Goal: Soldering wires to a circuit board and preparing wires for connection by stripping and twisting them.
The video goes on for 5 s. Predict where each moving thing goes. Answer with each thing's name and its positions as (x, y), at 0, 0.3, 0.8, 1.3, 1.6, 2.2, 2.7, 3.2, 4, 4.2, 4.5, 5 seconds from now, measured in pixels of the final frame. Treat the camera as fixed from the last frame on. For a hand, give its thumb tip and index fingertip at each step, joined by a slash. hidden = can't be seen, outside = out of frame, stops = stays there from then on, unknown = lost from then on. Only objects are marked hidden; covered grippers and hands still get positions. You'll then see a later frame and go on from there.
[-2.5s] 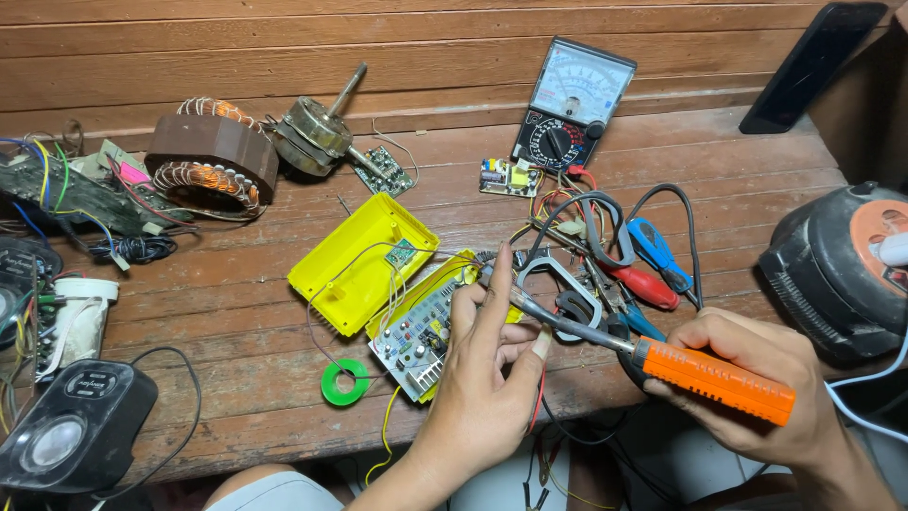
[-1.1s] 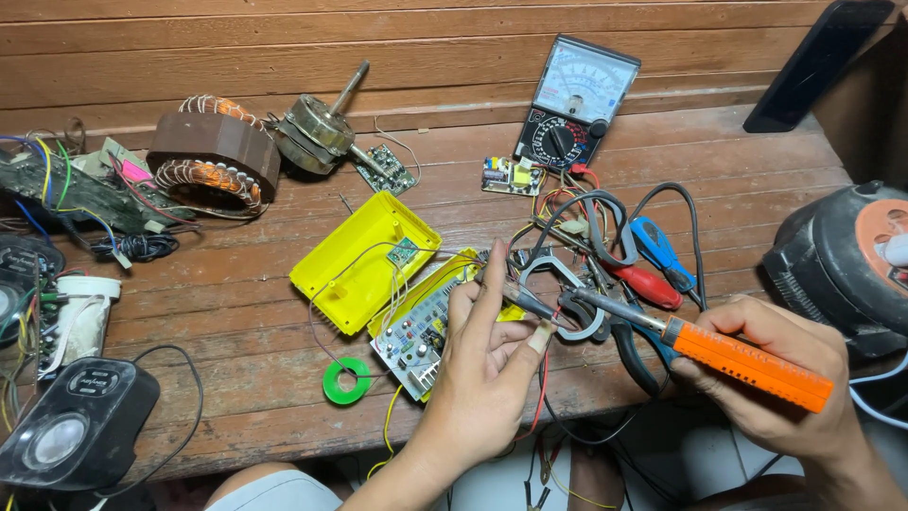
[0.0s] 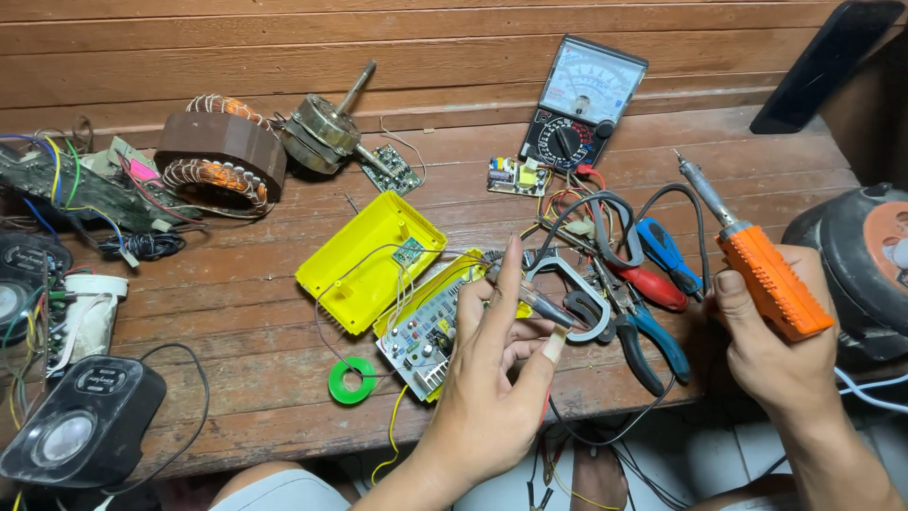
orange soldering gun: (769, 277) (759, 283) (754, 268) (694, 236) (689, 210) (660, 185) (655, 189) stops
thin red wire: (546, 400) (548, 388) (546, 391) (545, 394) (545, 388) (544, 378) (539, 379) stops
dark grey cable plug: (542, 305) (538, 303) (541, 306) (537, 304) (532, 299) (526, 295) (523, 292) (527, 292) (504, 308) (514, 319) (510, 318) (540, 319)
left hand: (554, 344)/(514, 246) (557, 336)/(504, 243) (552, 344)/(514, 248) (546, 338)/(504, 243) (542, 332)/(496, 241) (536, 326)/(484, 236) (541, 323)/(488, 237) (538, 321)/(495, 239) (525, 305)/(526, 261) (535, 314)/(541, 311) (529, 310)/(535, 315) (532, 321)/(544, 307)
right hand: (722, 275)/(740, 256) (715, 281)/(733, 270) (715, 271)/(750, 259) (696, 283)/(718, 229) (692, 244)/(704, 195) (656, 210)/(672, 166) (658, 216)/(671, 165) (570, 320)/(576, 285) (604, 299)/(593, 301) (598, 307)/(587, 311) (589, 308)/(587, 306) (595, 313)/(591, 311)

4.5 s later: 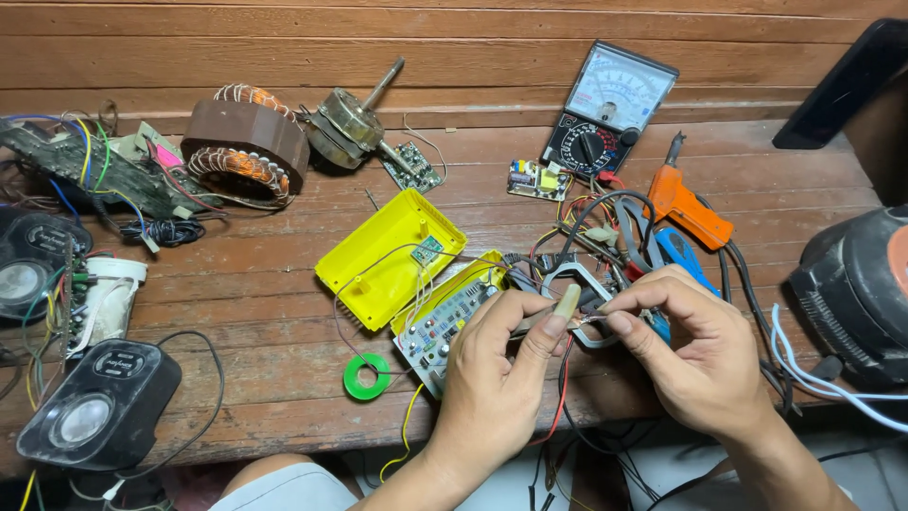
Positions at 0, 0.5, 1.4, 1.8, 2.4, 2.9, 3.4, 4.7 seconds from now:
dark grey cable plug: (533, 322) (566, 325) (584, 333) (587, 330) (586, 332) (584, 271) (584, 274) (575, 295)
left hand: (557, 315)/(560, 321) (561, 327)/(571, 313) (563, 330)/(574, 318) (559, 327)/(575, 314) (560, 324)/(575, 297) (579, 336)/(546, 277) (582, 343)/(577, 292) (569, 338)/(560, 266)
right hand: (613, 316)/(610, 314) (621, 321)/(616, 319) (622, 329)/(613, 322) (619, 330)/(612, 320) (613, 350)/(603, 328) (621, 309)/(636, 302) (614, 316)/(627, 312) (603, 320)/(599, 307)

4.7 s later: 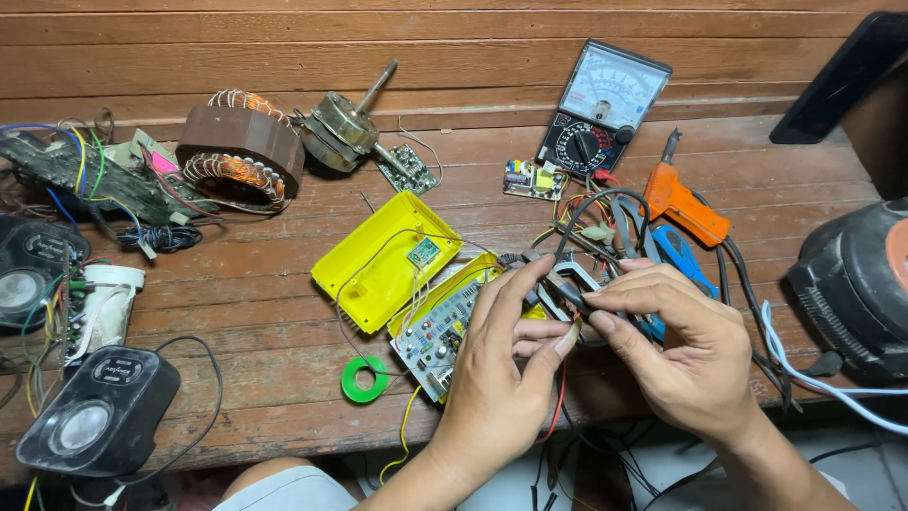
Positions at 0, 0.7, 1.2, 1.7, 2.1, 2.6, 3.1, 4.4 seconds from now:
orange soldering gun: (680, 202) (668, 197) (724, 160) (807, 295) (714, 384) (695, 385) stops
dark grey cable plug: (569, 294) (539, 262) stops
left hand: (564, 337)/(554, 265) (550, 313)/(502, 233) (540, 313)/(504, 239) (558, 343)/(515, 236) (542, 331)/(505, 232) (544, 327)/(501, 233) (552, 326)/(507, 235) (554, 327)/(509, 237)
right hand: (598, 318)/(594, 305) (681, 222)/(689, 192) (736, 196)/(747, 154) (765, 338)/(763, 257) (671, 381)/(683, 422) (654, 389)/(666, 420) (652, 390)/(653, 418) (653, 394)/(662, 432)

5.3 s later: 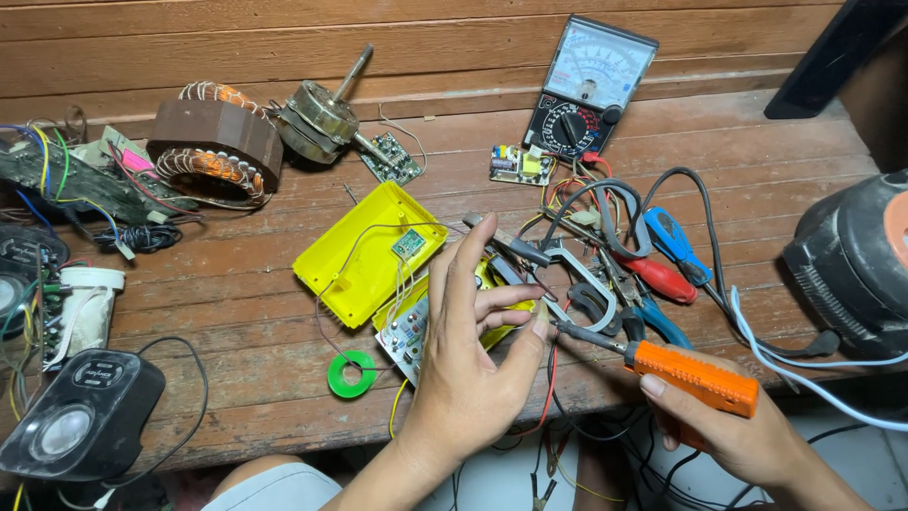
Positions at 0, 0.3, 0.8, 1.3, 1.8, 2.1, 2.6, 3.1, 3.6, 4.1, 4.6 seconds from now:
orange soldering gun: (688, 375) (688, 376) (688, 375) (687, 375) (686, 377) (687, 375) (683, 378) (699, 371) (751, 403) (730, 384) (719, 373)
dark grey cable plug: (522, 250) (522, 250) (522, 250) (522, 250) (522, 250) (522, 250) (522, 250) (522, 250) (527, 270) (524, 259) (533, 260)
left hand: (539, 317)/(493, 225) (540, 317)/(494, 226) (540, 317)/(494, 226) (541, 318)/(495, 226) (539, 319)/(495, 226) (541, 321)/(495, 228) (542, 320)/(495, 229) (540, 315)/(488, 228) (542, 325)/(511, 242) (538, 315)/(503, 230) (543, 321)/(515, 235)
right hand: (642, 377)/(660, 429) (645, 381)/(644, 409) (644, 379)/(663, 429) (643, 378)/(649, 413) (643, 382)/(636, 395) (642, 380)/(643, 406) (640, 383)/(649, 413) (652, 373)/(666, 416) (694, 394)/(694, 417) (670, 379)/(680, 407) (662, 375)/(679, 398)

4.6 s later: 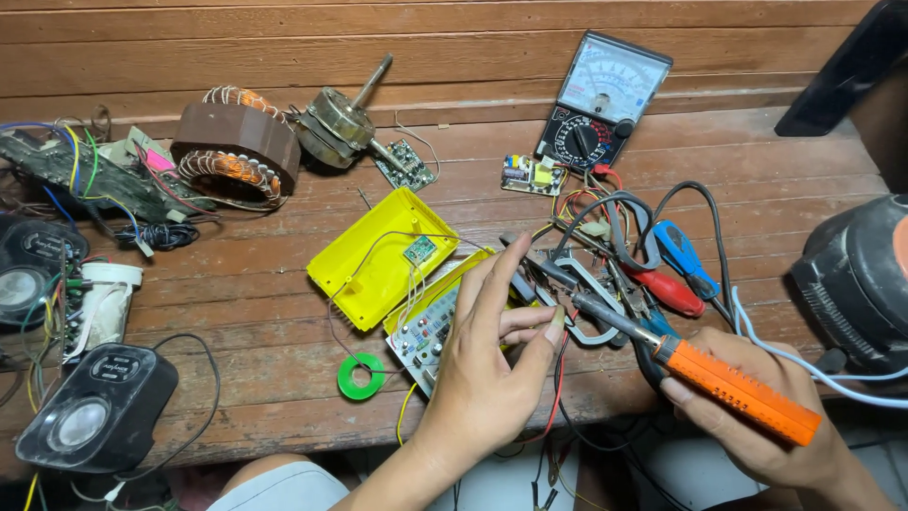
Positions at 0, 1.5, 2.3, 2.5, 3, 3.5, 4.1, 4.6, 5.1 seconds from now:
dark grey cable plug: (550, 268) (560, 278) stops
left hand: (554, 328)/(528, 243) (555, 336)/(538, 245) (561, 336)/(543, 249) stops
right hand: (669, 386)/(686, 408) (668, 388)/(686, 398) (666, 390)/(685, 396) (666, 392)/(684, 397) (665, 391)/(684, 396) (667, 393)/(684, 396) (667, 397)/(680, 394) stops

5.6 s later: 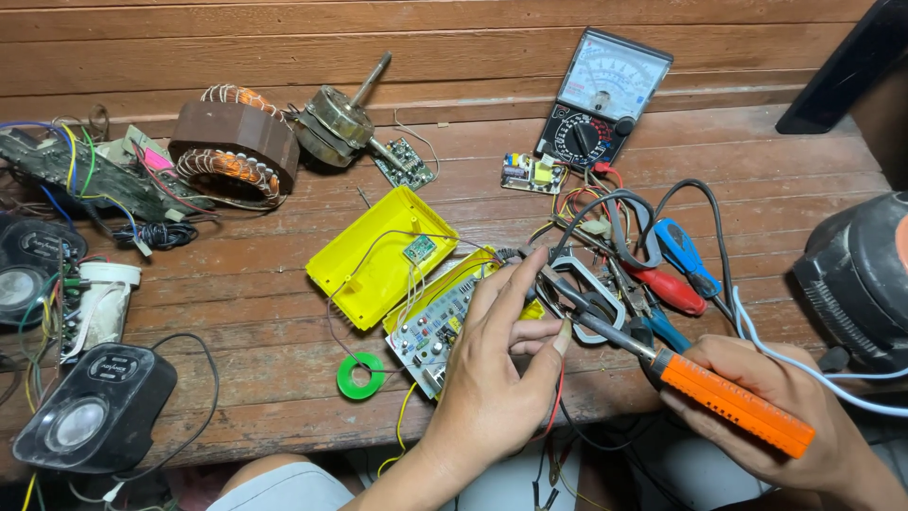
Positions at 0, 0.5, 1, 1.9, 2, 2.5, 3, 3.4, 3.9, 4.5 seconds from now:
orange soldering gun: (724, 399) (722, 402) (722, 402) (722, 402) (722, 401) (739, 402) (748, 392) (721, 312) (798, 367) (763, 190)
dark grey cable plug: (562, 287) (563, 287) (563, 287) (564, 288) (564, 289) (561, 285) (556, 281) (553, 277) (536, 268) (539, 270)
left hand: (557, 338)/(547, 253) (559, 339)/(546, 254) (557, 342)/(547, 254) (556, 339)/(548, 255) (556, 341)/(548, 256) (554, 339)/(545, 254) (554, 331)/(537, 249) (551, 329)/(530, 244) (538, 318)/(514, 237) (545, 319)/(512, 239)
right hand: (670, 403)/(680, 393) (669, 407)/(680, 396) (668, 407)/(679, 396) (669, 406)/(680, 397) (670, 407)/(679, 396) (680, 404)/(685, 393) (693, 396)/(698, 385) (679, 310)/(713, 300) (731, 373)/(740, 360) (734, 223)/(775, 196)

